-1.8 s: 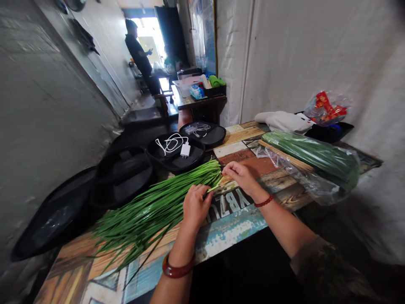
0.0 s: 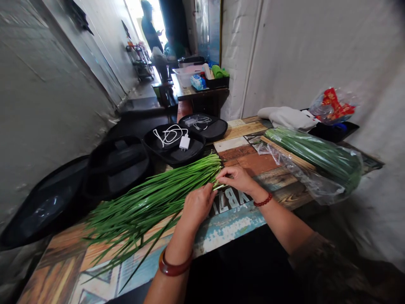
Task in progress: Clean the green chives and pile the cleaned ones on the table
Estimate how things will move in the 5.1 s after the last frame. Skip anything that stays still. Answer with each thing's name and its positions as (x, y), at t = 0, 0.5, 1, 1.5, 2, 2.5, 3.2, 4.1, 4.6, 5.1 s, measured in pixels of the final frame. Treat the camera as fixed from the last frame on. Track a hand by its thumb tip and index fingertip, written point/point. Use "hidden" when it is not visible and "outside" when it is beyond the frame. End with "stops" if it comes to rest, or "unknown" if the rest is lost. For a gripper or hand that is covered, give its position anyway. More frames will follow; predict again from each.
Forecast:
small bunch of green chives: (168, 221) (161, 223) (157, 226) (158, 224) (166, 222) stops
left hand: (215, 191)/(213, 193) (196, 179)/(197, 180) (197, 183)/(197, 186) (200, 179)/(203, 180) (213, 185)/(214, 192) (212, 183)/(210, 191) (211, 183)/(209, 192) (207, 184)/(209, 187) (203, 181)/(205, 183) (210, 185)/(210, 191)
right hand: (218, 178)/(217, 179) (224, 172)/(220, 173) (223, 179)/(222, 177) (224, 174)/(224, 176) (220, 174)/(217, 176) (223, 170)/(220, 171) (231, 162)/(228, 166) (220, 173)/(217, 176) (222, 180)/(222, 180) (219, 176)/(221, 180)

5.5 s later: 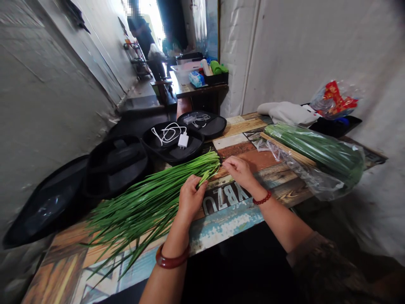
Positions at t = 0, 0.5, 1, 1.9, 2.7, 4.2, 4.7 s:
small bunch of green chives: (162, 220) (162, 219) (159, 220) (160, 219) (129, 243) (151, 237) (156, 236)
left hand: (206, 181)/(205, 189) (205, 180)/(206, 183) (200, 181)/(202, 182) (213, 192)/(214, 187) (178, 214)/(188, 198) (200, 202)/(204, 187) (204, 202)/(209, 192)
right hand: (224, 164)/(225, 169) (240, 161)/(233, 161) (222, 168)/(220, 151) (216, 185)/(202, 178) (220, 175)/(214, 163) (227, 187)/(225, 185) (228, 187)/(224, 186)

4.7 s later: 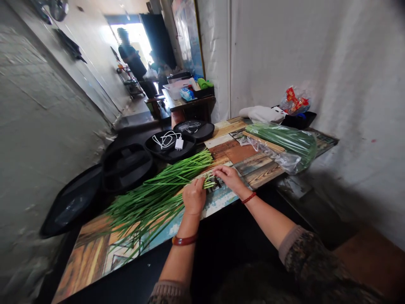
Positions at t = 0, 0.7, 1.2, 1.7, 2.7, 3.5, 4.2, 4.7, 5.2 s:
right hand: (217, 171)/(214, 171) (213, 176)/(212, 179) (227, 168)/(224, 169) (228, 156)/(223, 153) (214, 163)/(214, 163) (212, 166)/(213, 170) (216, 158)/(215, 161) (213, 163)/(213, 164) (211, 176)/(211, 176)

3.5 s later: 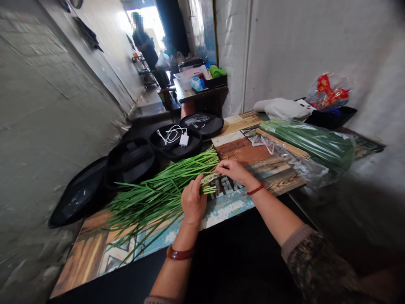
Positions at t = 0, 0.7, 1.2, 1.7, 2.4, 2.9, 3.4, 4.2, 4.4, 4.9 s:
small bunch of green chives: (166, 213) (165, 209) (164, 210) (165, 213) (169, 208) (155, 206) (168, 205) (163, 204) (166, 196) (171, 195)
left hand: (201, 187)/(202, 175) (200, 190)/(205, 183) (201, 189)/(206, 184) (201, 189)/(206, 180) (209, 189)/(214, 187) (191, 185)/(195, 182) (205, 189)/(208, 184) (198, 170)/(198, 169) (202, 161)/(202, 164) (211, 167)/(213, 166)
right hand: (216, 169)/(217, 173) (222, 161)/(220, 164) (218, 166)/(217, 166) (214, 182)/(215, 181) (220, 166)/(217, 162) (218, 167)/(218, 167) (220, 161)/(218, 163) (221, 157)/(218, 158) stops

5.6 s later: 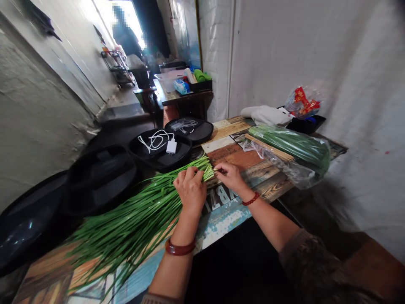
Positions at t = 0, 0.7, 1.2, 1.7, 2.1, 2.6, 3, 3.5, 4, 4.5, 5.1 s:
small bunch of green chives: (159, 218) (161, 216) (163, 218) (163, 216) (161, 216) (163, 220) (158, 228) (164, 235) (157, 250) (154, 242) (145, 255)
left hand: (202, 180)/(204, 175) (204, 183)/(206, 175) (206, 180)/(206, 179) (208, 180)/(208, 183) (203, 180)/(204, 180) (206, 181)/(206, 182) (209, 184)/(209, 184) (208, 194)/(211, 192) (200, 200)/(201, 193) (200, 205)/(199, 191) (192, 218)/(192, 204)
right hand: (215, 172)/(214, 174) (215, 172)/(211, 173) (215, 173)/(210, 174) (216, 176)/(214, 176) (219, 167)/(221, 174) (210, 181)/(202, 164) (211, 181)/(200, 172) (211, 177)/(201, 173) (204, 198)/(193, 186) (207, 196)/(199, 190) (211, 197)/(204, 194)

